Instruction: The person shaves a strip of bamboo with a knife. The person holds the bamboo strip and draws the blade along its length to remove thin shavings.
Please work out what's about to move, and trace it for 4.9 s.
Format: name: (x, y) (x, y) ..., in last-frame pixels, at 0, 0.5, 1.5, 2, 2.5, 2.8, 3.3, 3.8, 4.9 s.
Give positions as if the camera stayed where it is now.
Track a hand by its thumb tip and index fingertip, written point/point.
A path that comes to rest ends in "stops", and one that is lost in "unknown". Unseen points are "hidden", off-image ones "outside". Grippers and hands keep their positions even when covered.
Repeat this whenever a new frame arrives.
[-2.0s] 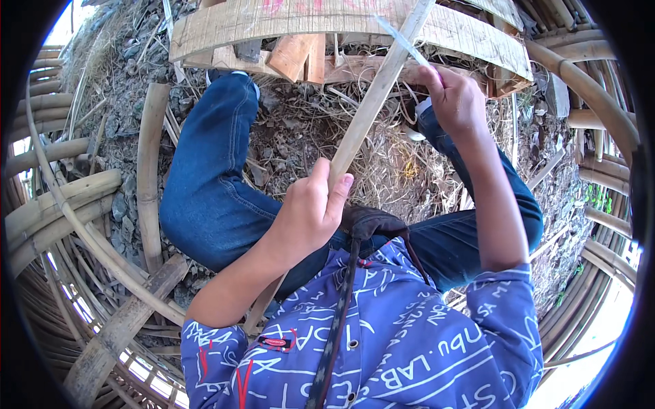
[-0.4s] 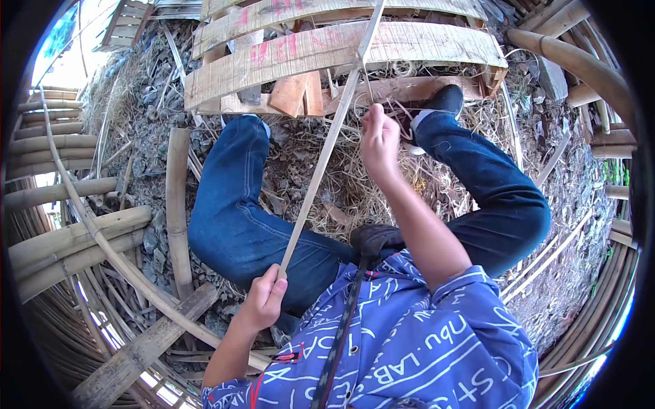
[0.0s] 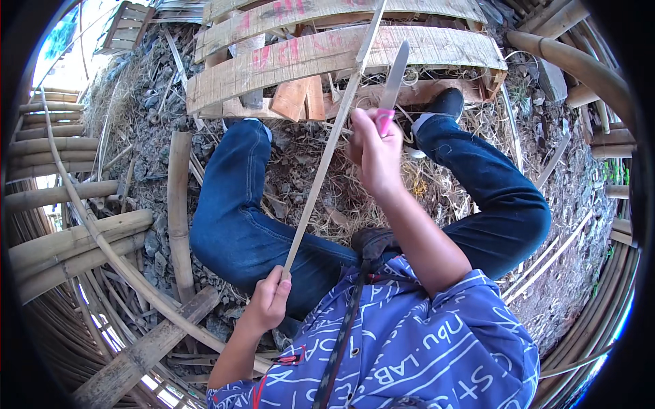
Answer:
long bamboo strip: (322, 169) (334, 167) (324, 175) (329, 187) (325, 204) (333, 196) (322, 207) (323, 202) (323, 212)
knife with pink handle: (390, 96) (407, 74) (350, 156) (303, 223) (334, 161) (382, 66) (325, 183) (317, 184) (360, 96)
left hand: (287, 276)/(286, 284) (287, 275)/(286, 282) (295, 268)/(296, 276) (304, 257)/(305, 262) stops
right hand: (364, 104)/(362, 126) (393, 68)/(395, 81) (360, 165)/(367, 186) (310, 234)/(338, 229) (343, 172)/(371, 168) (387, 78)/(412, 93) (339, 191)/(368, 189) (329, 191)/(358, 194) (366, 121)/(390, 124)

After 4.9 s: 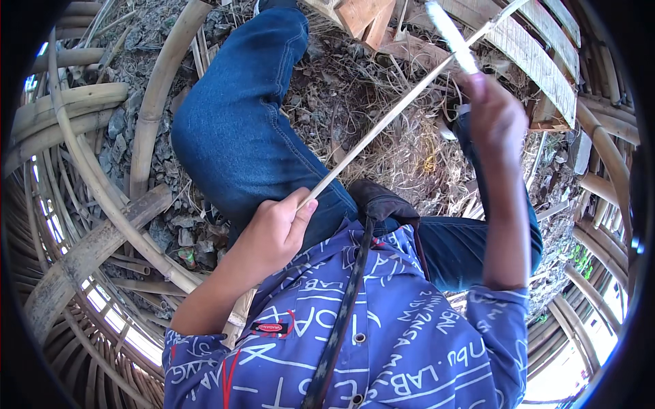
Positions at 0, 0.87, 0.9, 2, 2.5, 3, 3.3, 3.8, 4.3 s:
long bamboo strip: (358, 148) (355, 129) (355, 128) (378, 109) (375, 106) (367, 101) (368, 103) (372, 107) (426, 101)
knife with pink handle: (462, 53) (471, 44) (470, 43) (501, 72) (465, 28) (476, 20) (491, 32) (488, 108) (485, 96)
left hand: (314, 196)/(310, 202) (285, 207)/(285, 216) (284, 208)/(283, 218) (281, 212)/(277, 229) (280, 208)/(276, 228) (279, 209)/(277, 228) (278, 207)/(274, 227) (283, 200)/(291, 219) (365, 145)/(374, 155)
right hand: (457, 80)/(471, 98) (474, 61)/(487, 78) (473, 61)/(485, 78) (481, 69)/(466, 93) (484, 51)/(491, 49) (485, 38)/(486, 26) (493, 36)/(492, 32) (462, 122)/(468, 108) (433, 112)/(446, 127)

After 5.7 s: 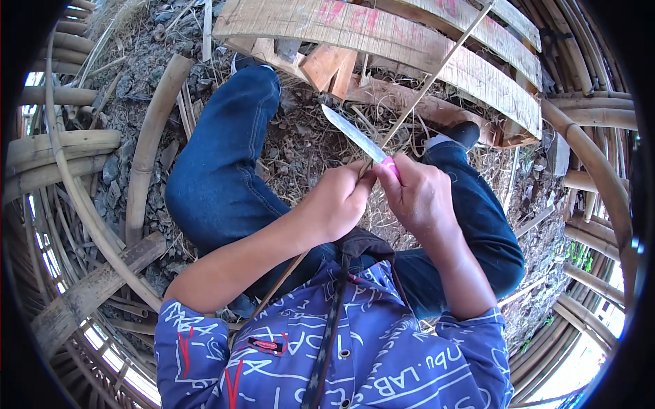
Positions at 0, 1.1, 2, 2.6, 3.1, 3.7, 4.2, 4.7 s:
long bamboo strip: (375, 155) (367, 162) (360, 167) (357, 176) (360, 172) (357, 166) (343, 168) (334, 174)
knife with pink handle: (370, 149) (383, 140) (430, 124) (415, 109) (409, 110) (404, 111) (467, 100) (401, 120)
left hand: (374, 170)/(372, 180) (355, 188)/(350, 203) (355, 182)/(345, 202) (359, 186)/(352, 208) (359, 185)/(350, 210) (352, 184)/(341, 209) (292, 239)/(284, 263) (298, 238)/(293, 257)
right hand: (378, 162)/(400, 173) (396, 152)/(403, 170) (427, 133)/(424, 151) (409, 136)/(420, 157) (404, 132)/(418, 152) (422, 120)/(433, 135) (469, 112)/(478, 131) (398, 146)/(413, 162)

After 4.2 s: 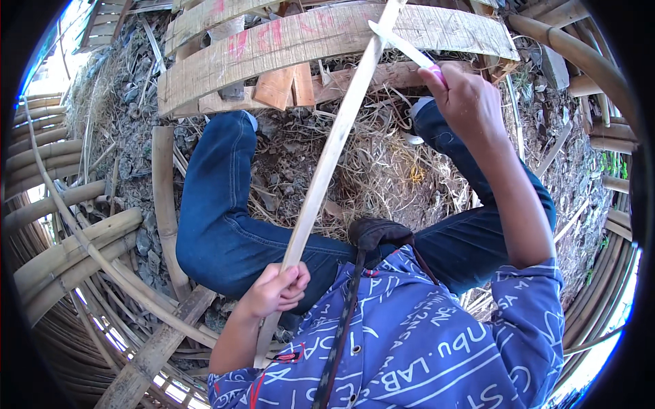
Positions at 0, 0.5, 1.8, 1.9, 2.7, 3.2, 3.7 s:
long bamboo strip: (321, 179) (317, 186) (326, 192) (326, 193) (317, 192) (313, 195) (312, 198)
knife with pink handle: (416, 56) (353, 111) (339, 148) (340, 148) (388, 99) (308, 184) (312, 183)
left hand: (295, 260)/(297, 283) (303, 256)/(306, 274) (308, 254)/(310, 276) (307, 254)/(310, 276) (291, 270)/(296, 290) (301, 262)/(304, 281) (288, 252)/(309, 266)
right hand: (421, 69)/(445, 83) (359, 139)/(385, 147) (349, 161)/(378, 153) (349, 161)/(380, 153) (393, 118)/(401, 135) (325, 189)/(353, 184) (323, 196)/(352, 189)

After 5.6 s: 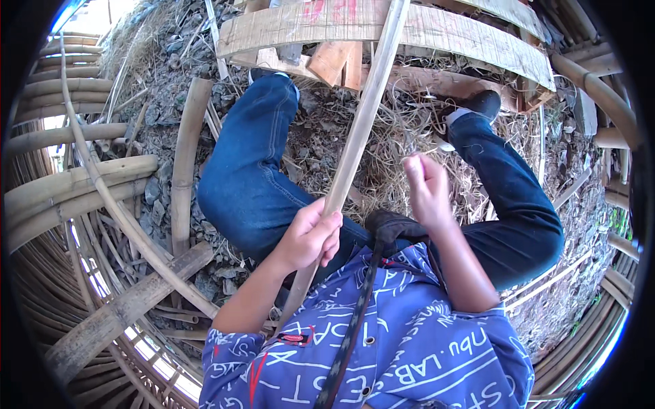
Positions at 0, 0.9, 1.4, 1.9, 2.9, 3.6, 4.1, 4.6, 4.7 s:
long bamboo strip: (350, 164) (386, 139) (381, 133) (381, 142) (384, 145) (374, 142) (373, 147) (379, 158) (375, 157)
knife with pink handle: (411, 151) (450, 71) (382, 134) (417, 88) (419, 82) (404, 135) (366, 154) (457, 76) (459, 74)
left hand: (336, 210)/(337, 224) (371, 199)/(362, 187) (378, 163)/(363, 173) (369, 175)/(357, 183) (359, 193)/(350, 197) (366, 200)/(368, 203) (358, 186)/(353, 185) (355, 202)/(352, 201) (352, 202)/(349, 203)
right hand: (403, 155)/(404, 173) (418, 86)/(417, 100) (392, 149)/(411, 162) (422, 111)/(435, 126) (428, 96)/(441, 115) (412, 150)/(421, 168) (376, 168)/(403, 175) (451, 98)/(466, 116) (463, 87)/(476, 105)

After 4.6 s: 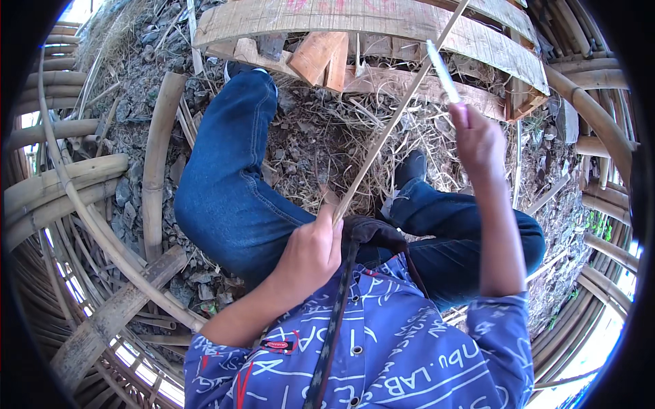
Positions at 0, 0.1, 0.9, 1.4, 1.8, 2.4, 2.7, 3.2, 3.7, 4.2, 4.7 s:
long bamboo strip: (363, 170) (359, 169) (360, 156) (376, 146) (426, 157) (421, 141) (426, 141) (434, 144) (411, 130) (409, 160) (429, 144)
knife with pink handle: (449, 87) (452, 86) (386, 148) (474, 106) (481, 120) (472, 130) (475, 130) (477, 135) (467, 126) (453, 105) (508, 112)
left hand: (338, 216)/(334, 214) (334, 216)/(331, 216) (341, 203)/(337, 205) (309, 259)/(305, 260) (317, 284)/(309, 245) (378, 158)/(377, 209) (385, 151)/(380, 204) (395, 161)/(397, 213) (397, 152)/(388, 184) (403, 203)/(387, 196) (399, 218)/(381, 207)
right hand: (441, 110)/(455, 128) (455, 100)/(465, 117) (392, 163)/(394, 179) (442, 119)/(442, 132) (415, 142)/(444, 154) (408, 152)/(436, 172) (418, 151)/(443, 171) (427, 155)/(453, 175) (431, 140)/(436, 161) (452, 125)/(460, 140) (454, 123)/(468, 133)

